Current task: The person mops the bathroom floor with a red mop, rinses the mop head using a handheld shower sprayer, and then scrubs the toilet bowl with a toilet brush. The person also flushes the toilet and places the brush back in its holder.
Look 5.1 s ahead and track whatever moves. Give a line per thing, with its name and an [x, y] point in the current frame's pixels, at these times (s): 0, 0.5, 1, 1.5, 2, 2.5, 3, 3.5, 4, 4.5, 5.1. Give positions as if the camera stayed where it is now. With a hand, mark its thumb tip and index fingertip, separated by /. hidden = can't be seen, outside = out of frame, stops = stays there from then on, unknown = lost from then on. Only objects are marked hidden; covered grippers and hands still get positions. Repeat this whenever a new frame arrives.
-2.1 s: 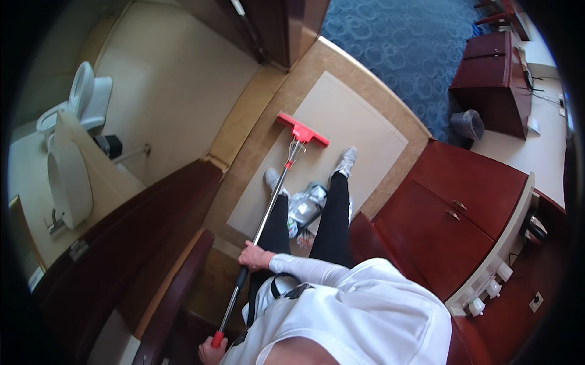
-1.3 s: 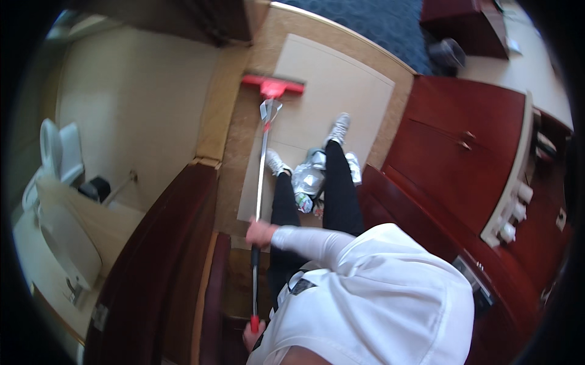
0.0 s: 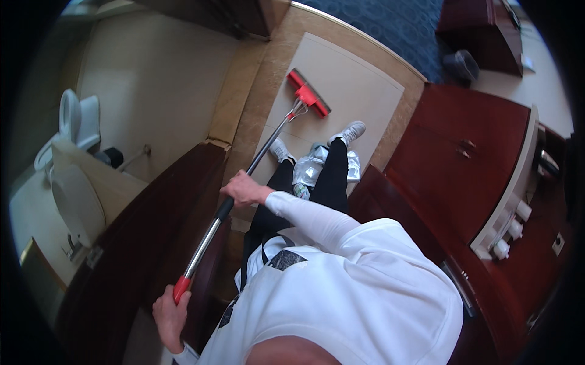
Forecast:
red sponge mop with metal handle: [254, 164] [206, 219] [171, 185] [224, 146] [107, 119] [184, 118] [66, 95] [99, 121] [52, 107] [39, 97] hidden
left hand: [187, 294]/[176, 294] [195, 350]/[188, 351] [238, 330]/[222, 330] [365, 232]/[361, 233] [204, 122]/[205, 129] [291, 217]/[298, 226] [119, 91]/[123, 97] [111, 152]/[118, 167] [71, 118]/[73, 125] [55, 80]/[54, 85] [38, 134]/[36, 134]
right hand: [236, 200]/[231, 197] [209, 246]/[211, 244] [210, 212]/[206, 211] [302, 175]/[301, 176] [168, 103]/[168, 102] [255, 152]/[253, 156] [122, 77]/[121, 77] [135, 125]/[136, 131] [96, 94]/[95, 96] [87, 60]/[87, 62] [53, 99]/[54, 99]

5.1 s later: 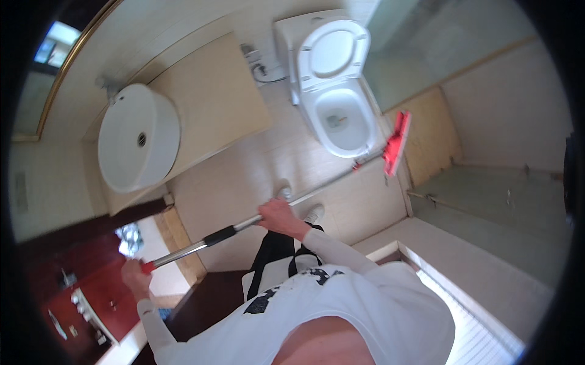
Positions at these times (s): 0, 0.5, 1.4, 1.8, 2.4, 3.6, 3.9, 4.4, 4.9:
red sponge mop with metal handle: [274, 212] [221, 147] [291, 84] [313, 42] stops
left hand: [143, 261]/[141, 265] [94, 194]/[90, 188] [293, 96]/[281, 72] [449, 74]/[443, 48] [428, 74]/[424, 70] [441, 89]/[435, 88] [443, 86]/[436, 84] [441, 92]/[431, 88] [438, 98]/[427, 99]
right hand: [258, 222]/[266, 215] [227, 147]/[233, 143] [405, 247]/[405, 248] [470, 107]/[467, 110] unknown

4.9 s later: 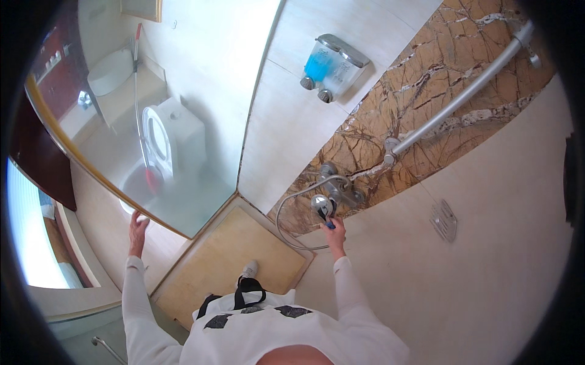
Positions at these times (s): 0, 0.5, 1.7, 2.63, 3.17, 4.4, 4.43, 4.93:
chrome handheld shower head with blue handle: [324, 210] [317, 217] [159, 315] [78, 254] [85, 173] [97, 173] [100, 172] [132, 167]
left hand: [147, 222]/[142, 212] [175, 323]/[174, 320] [209, 355]/[207, 351] [182, 347]/[181, 344] [147, 323]/[148, 321] [67, 254]/[70, 255] [67, 255]/[70, 256] [76, 179]/[79, 178]
right hand: [321, 225]/[327, 218] [312, 228]/[317, 228] [172, 310]/[168, 304] [88, 258]/[88, 251] [93, 184]/[96, 179] [105, 189]/[110, 186] [110, 189]/[115, 185] [146, 190]/[148, 193]

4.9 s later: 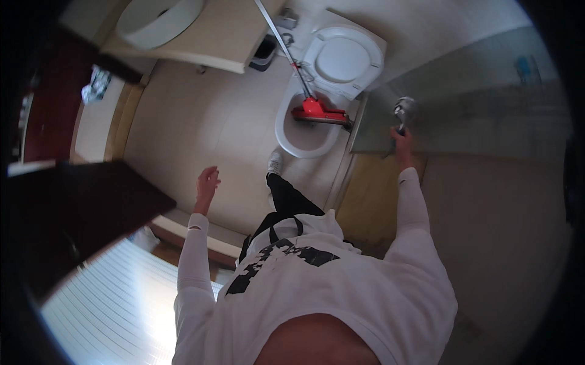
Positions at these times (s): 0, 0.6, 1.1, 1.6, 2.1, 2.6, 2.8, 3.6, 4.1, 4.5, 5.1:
red sponge mop with metal handle: [272, 27] [272, 27] [267, 24] [239, 43] [226, 153] [245, 188] [241, 186] [243, 183] [241, 184] [232, 187] [220, 177]
chrome handheld shower head with blue handle: [402, 114] [386, 115] [356, 171] [341, 146] [334, 131] [293, 126] [293, 124] [296, 107] [270, 125] [306, 118] [333, 126]
left hand: [216, 172]/[216, 167] [259, 68]/[264, 62] [259, 15]/[276, 7] [238, 33]/[236, 32] [206, 166]/[207, 164] [220, 203]/[220, 199] [210, 204]/[212, 209] [214, 195]/[208, 203] [214, 193]/[214, 201] [199, 201]/[195, 205] [188, 196]/[183, 195]
right hand: [391, 128]/[394, 131] [370, 124]/[372, 127] [339, 172]/[341, 175] [324, 145]/[324, 154] [320, 139]/[323, 142] [296, 137]/[300, 133] [296, 134]/[301, 133] [294, 119]/[303, 120] [276, 137]/[283, 137] [304, 127]/[310, 130] [322, 135]/[325, 140]

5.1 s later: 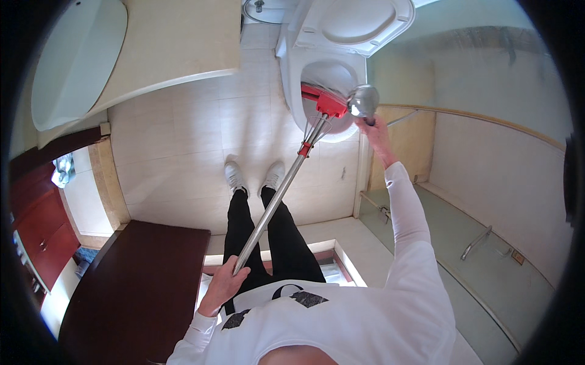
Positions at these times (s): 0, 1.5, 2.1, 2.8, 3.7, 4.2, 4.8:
red sponge mop with metal handle: [263, 221] [156, 204] [147, 166] [178, 168] [178, 172] [175, 172] [173, 179]
chrome handheld shower head with blue handle: [365, 106] [349, 260] [358, 251] [344, 229] [332, 218] [332, 209] [429, 194]
left hand: [250, 270]/[240, 269] [147, 225]/[141, 222] [140, 175]/[136, 168] [174, 172]/[175, 170] [177, 175]/[176, 176] [177, 174]/[176, 175] [172, 180]/[172, 182]
right hand: [356, 121]/[360, 125] [364, 258]/[359, 242] [371, 248]/[362, 238] [355, 227]/[349, 216] [342, 217]/[334, 210] [339, 205]/[338, 198] [423, 189]/[416, 188]

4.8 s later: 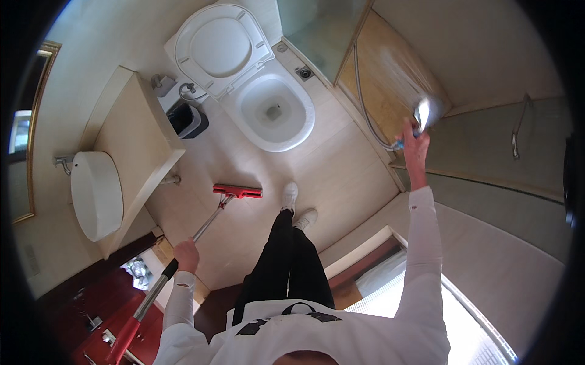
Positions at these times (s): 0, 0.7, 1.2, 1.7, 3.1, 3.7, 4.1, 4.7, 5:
red sponge mop with metal handle: [190, 244] [194, 239] [190, 230] [190, 229] [181, 219] [183, 216] [203, 232] [183, 224] [200, 224]
chrome handheld shower head with blue handle: [420, 120] outside [283, 3] [287, 4] [311, 49] [432, 163] [418, 116] [459, 133] [439, 80]
left hand: [190, 245]/[190, 246] [189, 248]/[188, 236] [185, 242]/[185, 231] [188, 243]/[185, 229] [177, 224]/[178, 221] [180, 219]/[179, 220] [200, 242]/[198, 237] [177, 233]/[175, 228] [200, 227]/[198, 228]
right hand: [405, 121]/[402, 125] outside outside/[274, 3] outside/[274, 2] [314, 58]/[322, 64] [425, 148]/[420, 152] [405, 110]/[401, 118] [456, 120]/[450, 122] [431, 77]/[429, 82]

